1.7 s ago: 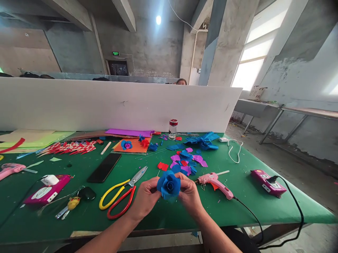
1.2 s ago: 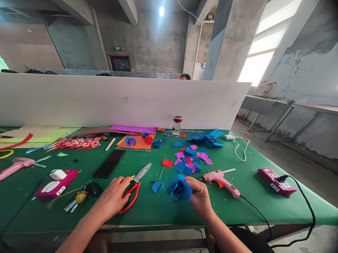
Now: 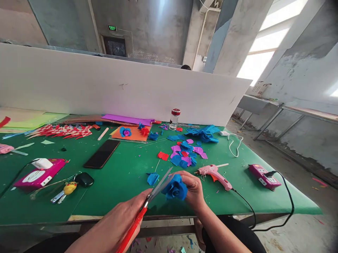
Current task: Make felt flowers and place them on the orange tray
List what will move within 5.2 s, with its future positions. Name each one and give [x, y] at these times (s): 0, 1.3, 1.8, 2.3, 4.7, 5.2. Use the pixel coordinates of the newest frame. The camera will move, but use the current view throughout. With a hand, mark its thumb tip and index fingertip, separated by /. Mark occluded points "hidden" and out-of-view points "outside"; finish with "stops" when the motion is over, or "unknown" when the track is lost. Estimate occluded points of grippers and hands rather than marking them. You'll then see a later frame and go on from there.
blue felt rose: [175, 188] [176, 196] [176, 196] [176, 197] [176, 204] [176, 204]
scissors with red and yellow handles: hidden hidden hidden [144, 215] [138, 219] [138, 220]
right hand: [175, 181]/[170, 185] [173, 188]/[168, 190] [174, 188]/[169, 189] [173, 189]/[169, 190] [177, 194]/[168, 194] [178, 194]/[169, 192]

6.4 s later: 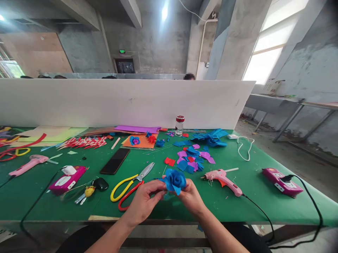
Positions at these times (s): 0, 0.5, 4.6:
blue felt rose: [174, 181] [170, 175] [142, 134]
left hand: [167, 192]/[171, 196] [167, 186]/[168, 191] [132, 139]/[134, 139]
right hand: [167, 188]/[166, 195] [168, 185]/[165, 185] [171, 190]/[171, 197]

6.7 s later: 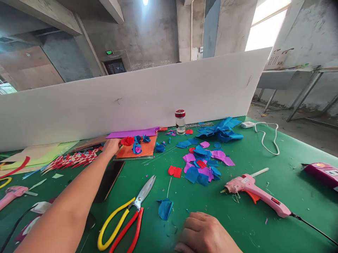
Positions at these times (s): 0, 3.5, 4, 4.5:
blue felt flower with loose petals: [160, 147] [160, 147] [159, 148] [157, 161]
red felt flower: [127, 141] [149, 145] stops
left hand: [126, 144]/[125, 141] [148, 155]/[146, 151] [152, 155]/[151, 150] [161, 174]/[163, 177]
right hand: [174, 247]/[187, 245] [181, 237]/[192, 240] [177, 233]/[186, 235] [188, 205]/[183, 203]

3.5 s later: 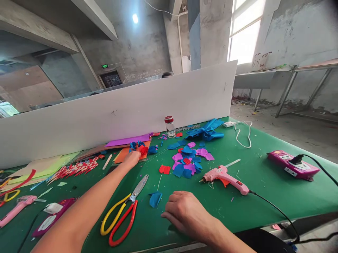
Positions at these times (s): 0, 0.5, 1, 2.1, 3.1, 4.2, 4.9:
blue felt flower with loose petals: [153, 150] [152, 152] [145, 160] [165, 182] [147, 204] [157, 185] [154, 193]
left hand: [142, 159]/[141, 156] [146, 158]/[145, 154] [147, 171]/[150, 173] [162, 224]/[159, 231] [141, 220]/[149, 187] [142, 202]/[144, 188] [151, 216]/[154, 210]
right hand: [162, 216]/[172, 218] [160, 214]/[169, 216] [164, 189]/[163, 190] [157, 207]/[161, 210] [146, 230]/[152, 231] [157, 202]/[160, 203] [151, 220]/[154, 219]

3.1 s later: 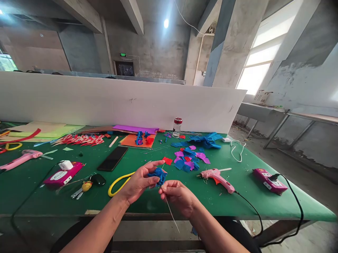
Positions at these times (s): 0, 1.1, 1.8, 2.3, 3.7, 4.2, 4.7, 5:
blue felt flower with loose petals: [158, 176] [167, 165] [164, 170] [163, 171] [174, 174] [172, 181] [166, 198] [169, 204]
left hand: [161, 179]/[163, 163] [160, 169]/[160, 162] [165, 181]/[165, 179] [166, 180]/[166, 180] [165, 184]/[164, 189] [156, 179]/[156, 185] [158, 182]/[155, 192] [161, 178]/[162, 183]
right hand: [162, 188]/[163, 192] [172, 172]/[170, 176] [167, 182]/[166, 184] [167, 181]/[166, 186] [173, 178]/[178, 187] [172, 182]/[179, 192] [169, 193]/[168, 200] [170, 197]/[168, 204]

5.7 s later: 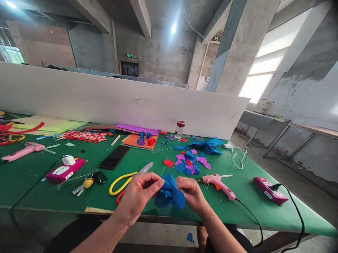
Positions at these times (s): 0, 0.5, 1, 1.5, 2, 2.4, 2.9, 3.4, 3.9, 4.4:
blue felt flower with loose petals: [170, 193] [177, 173] [175, 171] [172, 173] [173, 173] [171, 174] [170, 175] [170, 176] [178, 171] [168, 168]
left hand: [166, 181]/[165, 189] [161, 172]/[162, 177] [163, 176]/[162, 188] [162, 185]/[169, 181] [161, 184]/[169, 181] [159, 184]/[168, 183] [160, 184]/[164, 182] [160, 186]/[164, 183] [172, 188]/[175, 185] [172, 181]/[170, 186]
right hand: [174, 190]/[173, 198] [179, 177]/[177, 184] [176, 178]/[174, 180] [175, 181]/[175, 190] [176, 182]/[175, 189] [174, 184]/[173, 191] [174, 184]/[174, 193] [173, 183]/[171, 189] [175, 178]/[171, 180] [171, 181]/[168, 180]

